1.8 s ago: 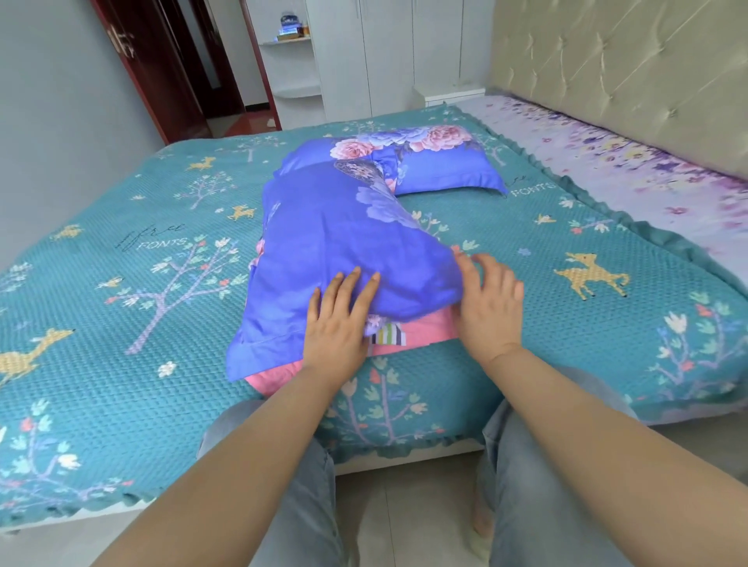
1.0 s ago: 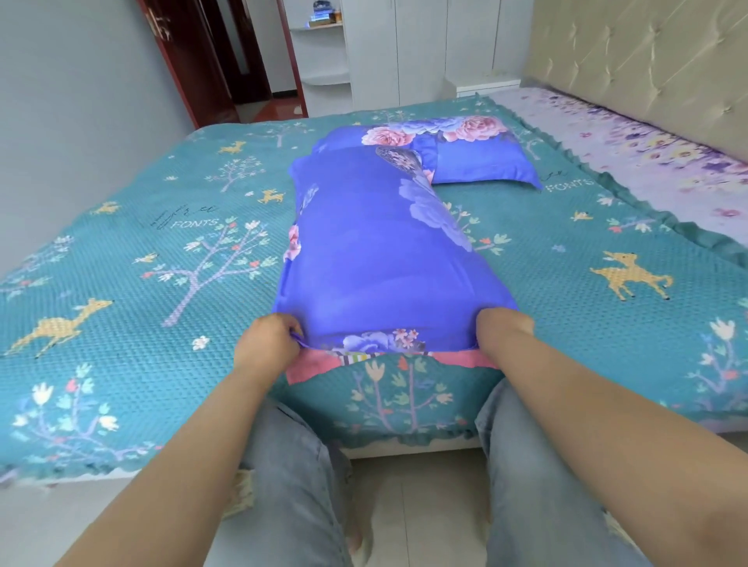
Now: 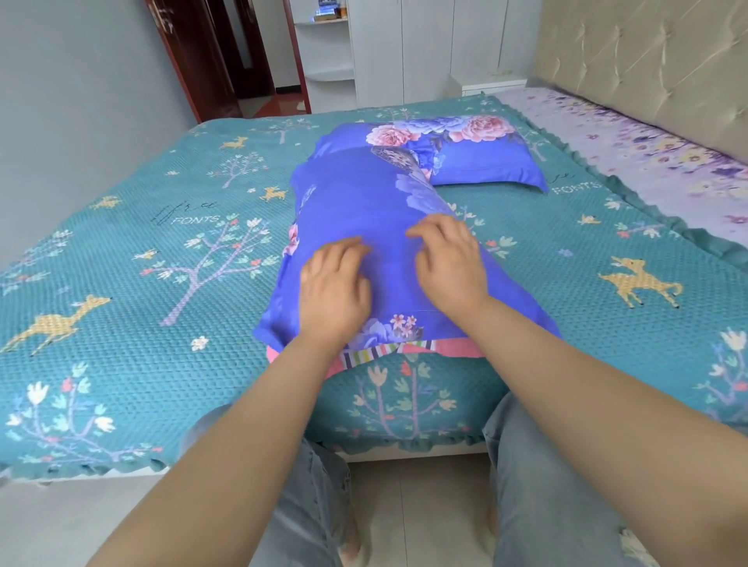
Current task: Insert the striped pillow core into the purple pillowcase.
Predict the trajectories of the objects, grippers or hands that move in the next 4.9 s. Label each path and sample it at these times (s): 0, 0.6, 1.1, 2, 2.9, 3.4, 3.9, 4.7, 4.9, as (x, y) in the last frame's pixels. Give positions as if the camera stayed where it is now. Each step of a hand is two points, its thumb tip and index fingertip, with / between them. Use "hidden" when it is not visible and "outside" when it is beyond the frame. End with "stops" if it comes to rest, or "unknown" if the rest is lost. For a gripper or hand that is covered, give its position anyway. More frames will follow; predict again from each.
purple floral pillowcase: (376, 228) (377, 239) (348, 164) (350, 164) (360, 172) (350, 184) (358, 190) (362, 194) (353, 183)
pink striped pillow core: (386, 351) (400, 346) (429, 241) (379, 272) (384, 274) (374, 282) (385, 287) (380, 287) (373, 272)
left hand: (358, 276)/(366, 252) (354, 326)/(298, 284) (442, 287)/(452, 296) (342, 243)/(335, 230) (352, 207)/(351, 202) (348, 237)/(337, 247) (341, 254)/(339, 258) (300, 266)/(299, 264) (291, 263)/(291, 267)
right hand: (427, 248)/(410, 232) (443, 273)/(445, 286) (359, 180)/(345, 143) (359, 281)/(365, 233) (347, 246)/(350, 225) (362, 230)/(381, 213) (448, 221)/(449, 219) (448, 224)/(450, 225) (423, 200)/(420, 200)

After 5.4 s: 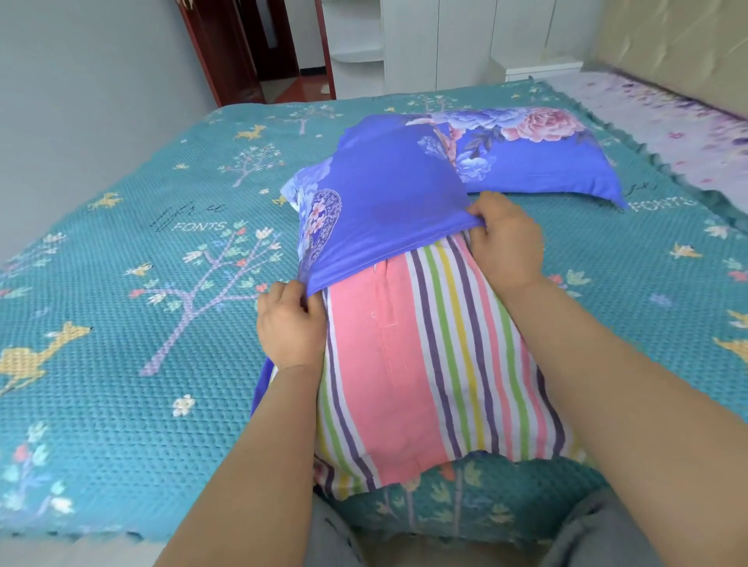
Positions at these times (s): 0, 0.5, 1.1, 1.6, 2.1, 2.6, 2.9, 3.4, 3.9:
purple floral pillowcase: (386, 201) (407, 215) (395, 193) (400, 194) (405, 201) (415, 210) (409, 207) (411, 229) (411, 229)
pink striped pillow core: (409, 327) (423, 338) (432, 318) (456, 322) (494, 343) (453, 347) (458, 347) (465, 343) (496, 330)
left hand: (308, 293)/(305, 303) (305, 294)/(296, 310) (355, 302)/(320, 285) (458, 357)/(429, 277) (514, 377)/(498, 297) (344, 355)/(313, 357) (343, 415)/(335, 440) (355, 352)/(326, 392) (412, 291)/(403, 324)
right hand: (476, 226)/(472, 216) (506, 276)/(528, 279) (542, 259)/(550, 265) (565, 268)/(546, 280) (654, 339)/(673, 350) (419, 374)/(419, 314) (401, 376)/(371, 336) (397, 373)/(398, 342) (414, 408)/(436, 345)

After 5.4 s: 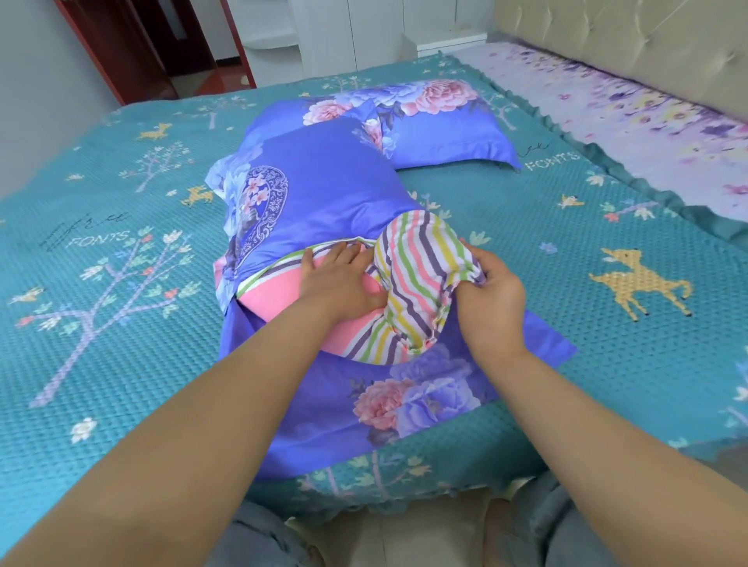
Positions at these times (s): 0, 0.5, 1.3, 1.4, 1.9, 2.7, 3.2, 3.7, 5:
purple floral pillowcase: (327, 210) (327, 210) (327, 210) (327, 210) (327, 210) (325, 319) (321, 299) (322, 294) (333, 264)
pink striped pillow core: (380, 281) (329, 281) (315, 280) (320, 279) (327, 270) (323, 233) (315, 215) (321, 207) (359, 189)
left hand: (391, 289)/(374, 242) (367, 298)/(350, 248) (325, 378)/(314, 278) (327, 381)/(319, 284) (334, 323)/(329, 269) (305, 247)/(305, 219) (300, 215)/(302, 190) (312, 203)/(315, 178) (329, 246)/(318, 243)
right hand: (459, 278)/(453, 247) (335, 285)/(339, 253) (321, 279)/(315, 256) (326, 272)/(320, 255) (337, 275)/(333, 259) (333, 315)/(340, 284) (347, 337)/(345, 309) (315, 304)/(336, 265) (361, 223)/(348, 209)

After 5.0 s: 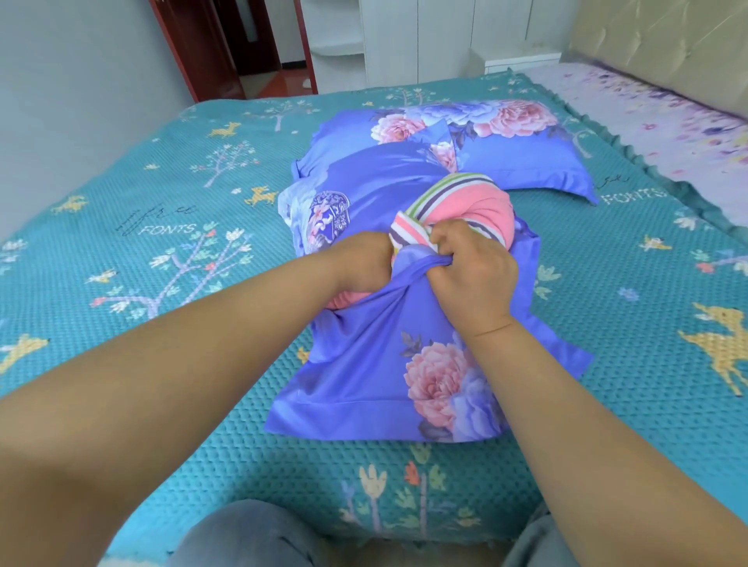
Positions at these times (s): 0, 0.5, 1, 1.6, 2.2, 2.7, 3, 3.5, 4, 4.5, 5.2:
purple floral pillowcase: (397, 286) (409, 287) (391, 235) (404, 228) (418, 256) (414, 259) (407, 254) (425, 265) (438, 274) (443, 293) (432, 286)
pink striped pillow core: (438, 216) (441, 213) (439, 231) (476, 252) (412, 286) (416, 290) (412, 288) (413, 303) (412, 313) (431, 335) (406, 325)
left hand: (400, 271)/(387, 266) (437, 327)/(418, 292) (450, 315)/(411, 325) (454, 295)/(455, 249) (430, 310)/(429, 306) (410, 318)/(419, 304) (405, 333)/(413, 319) (376, 318)/(380, 295) (416, 347)/(409, 355) (394, 395)/(354, 365) (387, 385)/(376, 331)
right hand: (444, 256)/(433, 239) (455, 256)/(453, 216) (460, 249)/(455, 231) (506, 288)/(551, 254) (449, 297)/(471, 286) (461, 370)/(451, 308) (455, 314)/(431, 300) (407, 358)/(458, 352) (468, 341)/(473, 325) (473, 358)/(499, 354) (423, 339)/(438, 316)

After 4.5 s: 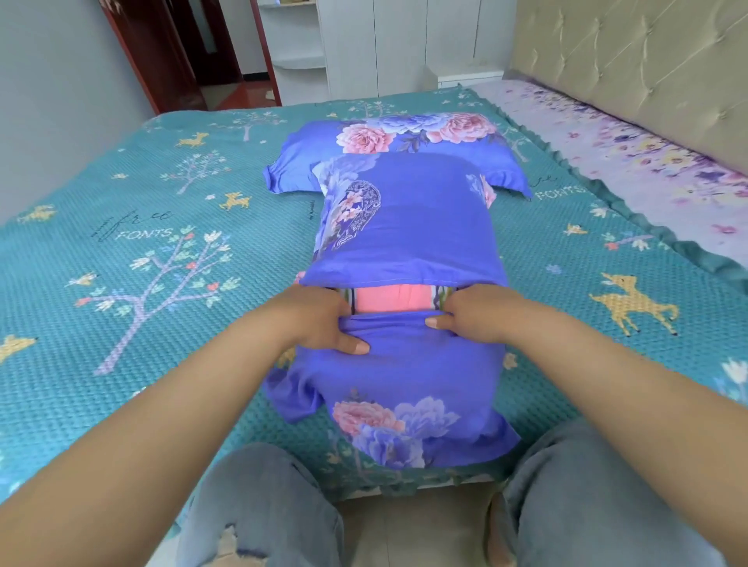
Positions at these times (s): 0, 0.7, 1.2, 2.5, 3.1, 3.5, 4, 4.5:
purple floral pillowcase: (403, 269) (394, 265) (404, 260) (357, 261) (366, 276) (371, 284) (373, 274) (347, 278)
pink striped pillow core: (394, 298) (374, 292) (401, 282) (349, 243) (366, 258) (365, 263) (357, 256) (333, 255)
left hand: (367, 345)/(333, 327) (361, 341)/(350, 298) (348, 280)/(302, 261) (403, 315)/(397, 300) (414, 292)/(405, 314) (411, 308)/(398, 301) (381, 290)/(374, 299) (360, 299)/(344, 323)
right hand: (427, 313)/(449, 312) (387, 301)/(399, 284) (436, 275)/(471, 278) (445, 307)/(439, 318) (438, 334)/(457, 321) (428, 297)/(435, 314) (411, 337)/(413, 326) (412, 351)/(379, 327)

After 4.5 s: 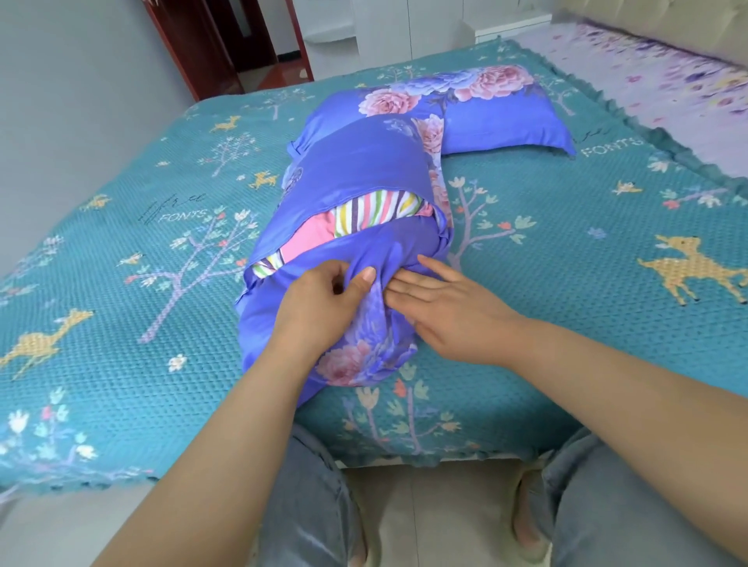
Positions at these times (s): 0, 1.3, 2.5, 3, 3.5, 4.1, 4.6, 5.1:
purple floral pillowcase: (351, 246) (342, 235) (336, 240) (349, 269) (351, 270) (357, 264) (356, 263) (351, 265)
pink striped pillow core: (335, 222) (324, 213) (322, 215) (349, 250) (355, 248) (362, 239) (366, 241) (357, 243)
left hand: (364, 267)/(349, 292) (330, 253)/(338, 264) (374, 267)/(373, 271) (352, 288)/(344, 297) (391, 310)/(361, 295) (411, 313)/(396, 284) (423, 353)/(413, 282) (393, 298)/(385, 311)
right hand: (421, 321)/(388, 296) (407, 322)/(378, 297) (352, 353)/(359, 301) (380, 371)/(379, 340) (417, 382)/(411, 337) (428, 319)/(456, 324) (415, 329)/(439, 345) (426, 346)/(441, 327)

